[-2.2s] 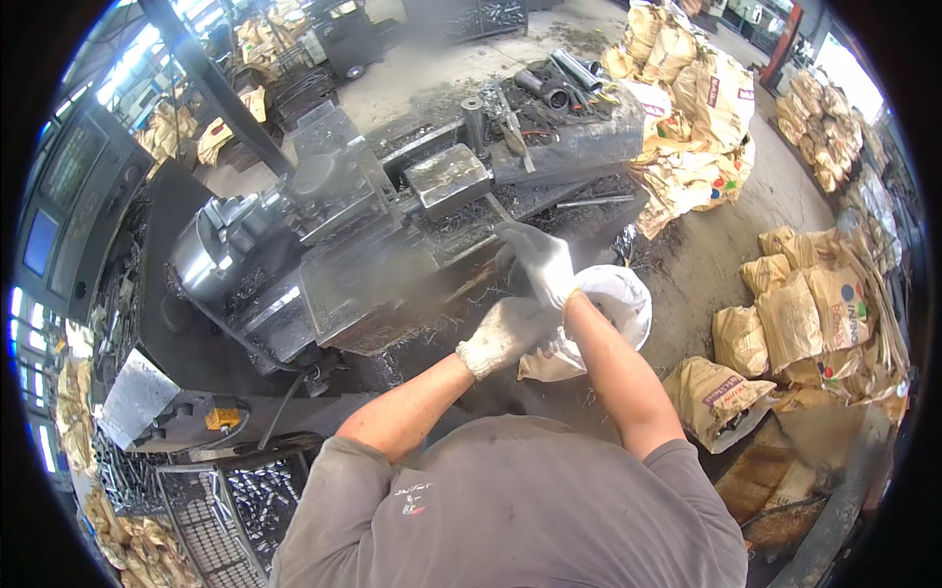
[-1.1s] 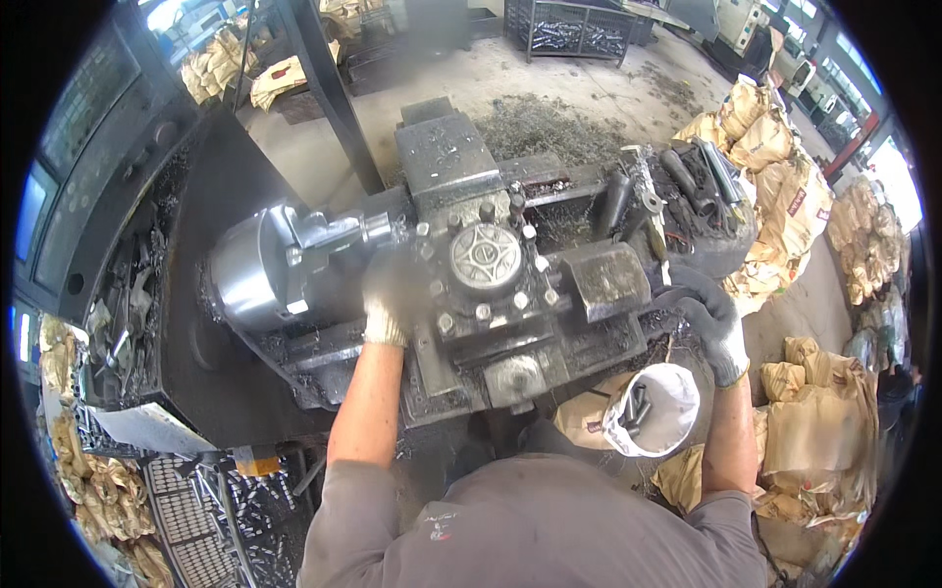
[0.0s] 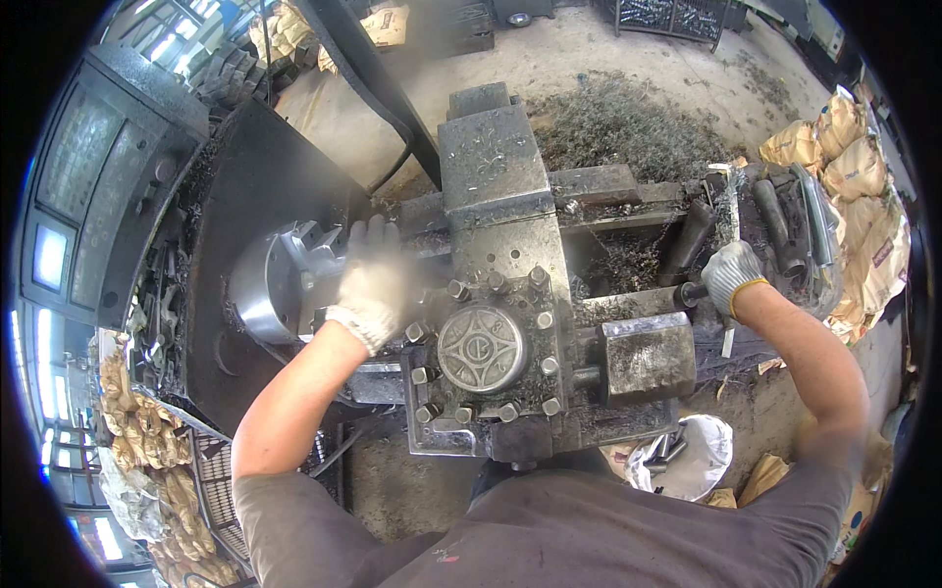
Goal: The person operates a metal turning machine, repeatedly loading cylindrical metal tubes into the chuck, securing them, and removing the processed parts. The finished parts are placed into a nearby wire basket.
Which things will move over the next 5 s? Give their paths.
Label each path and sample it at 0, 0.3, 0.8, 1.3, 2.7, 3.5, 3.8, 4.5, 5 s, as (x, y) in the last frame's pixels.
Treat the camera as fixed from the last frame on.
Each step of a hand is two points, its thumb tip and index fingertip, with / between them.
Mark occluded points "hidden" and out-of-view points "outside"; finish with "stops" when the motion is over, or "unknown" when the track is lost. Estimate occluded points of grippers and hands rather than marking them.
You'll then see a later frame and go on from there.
steel plug gauge with handle: (698, 293) (698, 291) (549, 223) (494, 242) (458, 252) (483, 246) (465, 246) (454, 255) (452, 250)
left hand: (420, 287)/(419, 259) (381, 245)/(395, 220) (402, 270)/(392, 244) (403, 272)/(398, 245) (407, 271)/(400, 245) (405, 272)/(397, 249) (403, 271)/(396, 242) (406, 270)/(398, 247) (397, 265)/(394, 242)
right hand: (719, 285)/(723, 282) (727, 289)/(730, 287) (586, 238)/(598, 230) (528, 254)/(542, 247) (497, 258)/(498, 254) (528, 260)/(540, 255) (500, 257)/(511, 248) (485, 261)/(494, 251) (485, 255)/(487, 245)

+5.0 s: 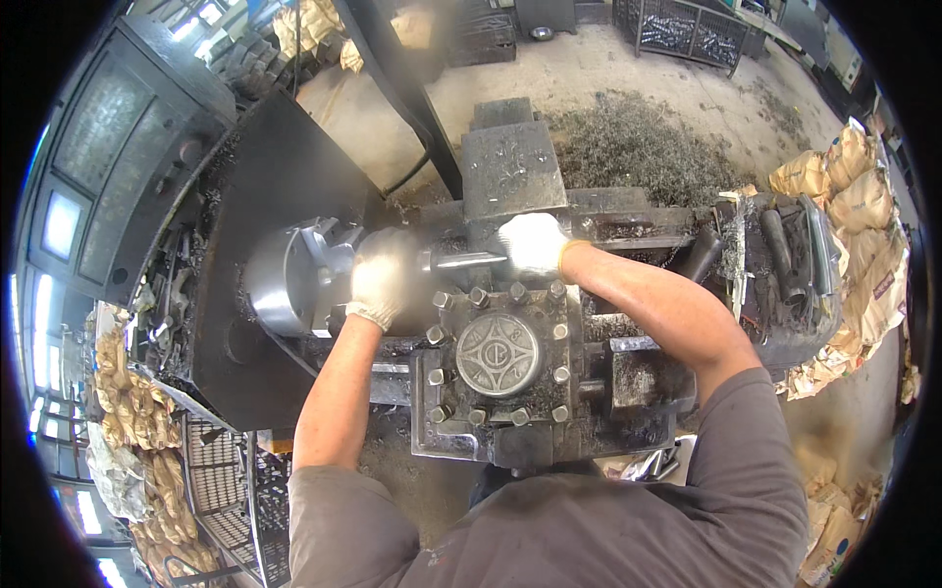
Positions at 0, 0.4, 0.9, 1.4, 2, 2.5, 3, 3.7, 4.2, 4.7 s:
steel plug gauge with handle: (471, 260) (479, 259) (645, 238) (698, 257) hidden hidden hidden hidden hidden hidden
left hand: (414, 270)/(414, 248) (420, 272)/(416, 246) (406, 275)/(411, 249) (425, 268)/(417, 245) (400, 234)/(396, 197) outside outside outside outside outside
right hand: (501, 268)/(504, 258) (510, 270)/(520, 260) (688, 254)/(688, 250) (709, 294)/(705, 283) (634, 587)/(644, 581) outside outside unknown

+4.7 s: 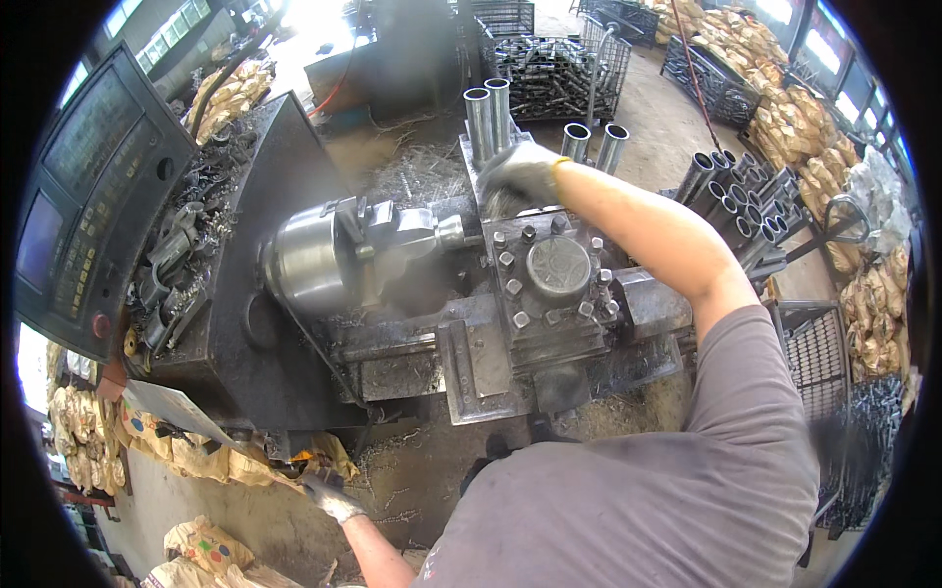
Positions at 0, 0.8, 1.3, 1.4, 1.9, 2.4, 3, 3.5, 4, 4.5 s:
machined steel tube: (446, 231) (446, 231) (446, 231) (446, 231) (446, 231) (438, 226) (473, 209) (438, 428) (500, 431) (572, 387)
plain steel tube: (480, 125) (480, 125) (452, 116) (411, 135) (363, 269) (471, 371) (479, 364) (479, 364) (479, 364) (443, 352)
steel half sleeve: hidden hidden hidden hidden hidden hidden hidden hidden (434, 442) (465, 413)
left hand: (301, 476)/(312, 469) (335, 465)/(345, 466) (407, 287)/(378, 251) (406, 218)/(363, 185) (402, 277)/(383, 268) (486, 388)/(465, 358) (344, 278)/(298, 244) (458, 417)/(463, 396) (400, 420)/(427, 406) (441, 340)/(416, 320)
right hand: (487, 192)/(471, 182) (503, 171)/(499, 162) (446, 132)/(447, 127) (411, 158)/(413, 149) (495, 198)/(479, 180) (446, 255)/(442, 235) (517, 210)/(513, 195) (487, 453)/(484, 397) (503, 453)/(494, 420) (556, 439)/(548, 419)

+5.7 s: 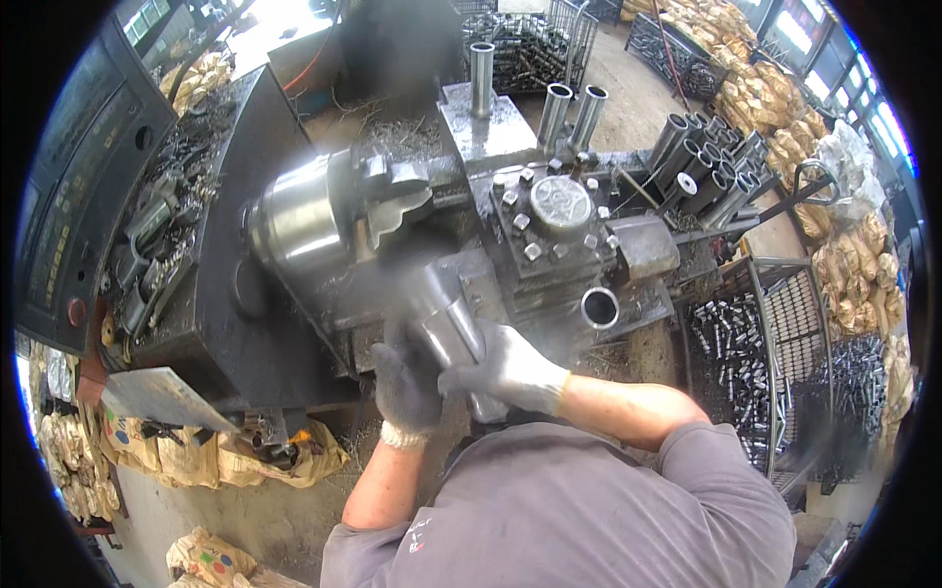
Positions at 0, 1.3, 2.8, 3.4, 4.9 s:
machined steel tube: (592, 316) (592, 316) (578, 328) outside outside
plain steel tube: (459, 341) (416, 181) (430, 188) hidden hidden
left hand: (383, 336)/(418, 300) (282, 463)/(296, 466) (450, 518)/(449, 519) (556, 577)/(558, 571) unknown
right hand: (439, 391)/(452, 344) (434, 207)/(433, 195) (593, 339)/(584, 289) outside/(468, 584) unknown

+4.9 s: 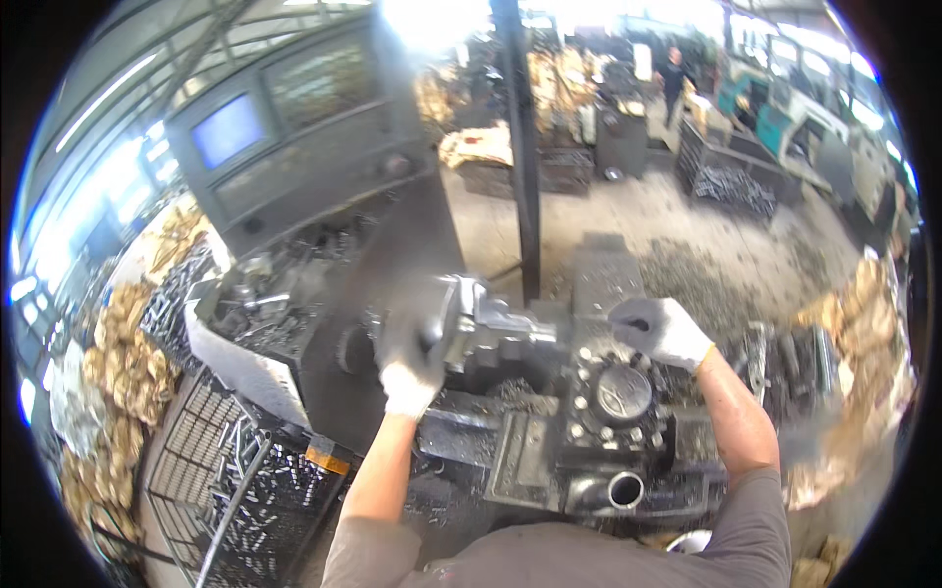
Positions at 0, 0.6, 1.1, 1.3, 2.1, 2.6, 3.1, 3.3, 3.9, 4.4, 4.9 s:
steel tube with flared end: (530, 329) (505, 329) (636, 265) (659, 239) (538, 507) (679, 560) hidden hidden hidden hidden hidden
machined steel tube: (606, 491) (606, 491) (606, 491) (606, 491) (606, 491) (606, 491) (470, 521) (444, 492) (537, 308) (532, 339) (527, 333)
steel half sleeve: hidden hidden hidden hidden (475, 495) (464, 497) (454, 513) (435, 486) hidden hidden hidden
steel half sleeve: hidden hidden hidden hidden hidden (517, 478) (521, 473) (516, 463) (550, 305) hidden hidden
left hand: (437, 342)/(423, 317) (440, 329)/(420, 296) (427, 333)/(414, 297) (435, 326)/(425, 287) (465, 468)/(489, 473) (450, 457)/(484, 465) (460, 471)/(488, 485) (430, 441)/(466, 457) (413, 456)/(423, 445) (343, 505)/(349, 504) (304, 487)/(317, 497)
right hand: (619, 332)/(614, 319) (532, 357)/(530, 347) (627, 309)/(643, 279) (647, 279)/(686, 230) (553, 560)/(565, 541) (682, 540)/(700, 522) (517, 501)/(521, 468) (514, 473)/(525, 463) (575, 317)/(565, 286) (547, 369)/(547, 343) (536, 356)/(536, 346)

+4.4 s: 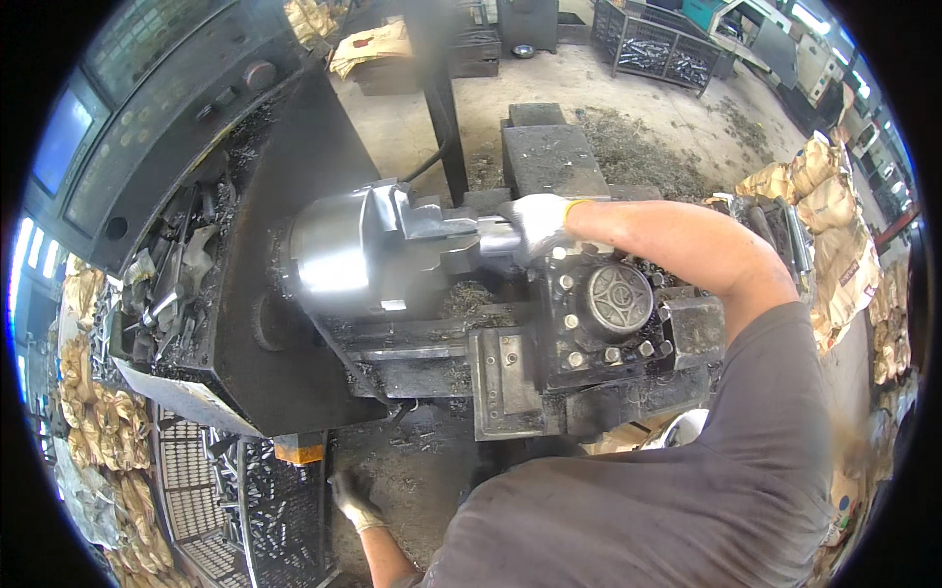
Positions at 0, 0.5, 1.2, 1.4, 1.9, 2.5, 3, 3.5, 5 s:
left hand: (338, 471)/(343, 467) (294, 467)/(310, 473) (291, 474)/(278, 468) (266, 401)/(233, 383) (232, 153)/(191, 122) outside outside outside outside
right hand: (518, 269)/(511, 238) (502, 256)/(498, 243) (567, 283)/(556, 258) (562, 432)/(553, 401) (575, 462)/(572, 441) (428, 550)/(419, 541) outside outside (247, 535)/(247, 527)

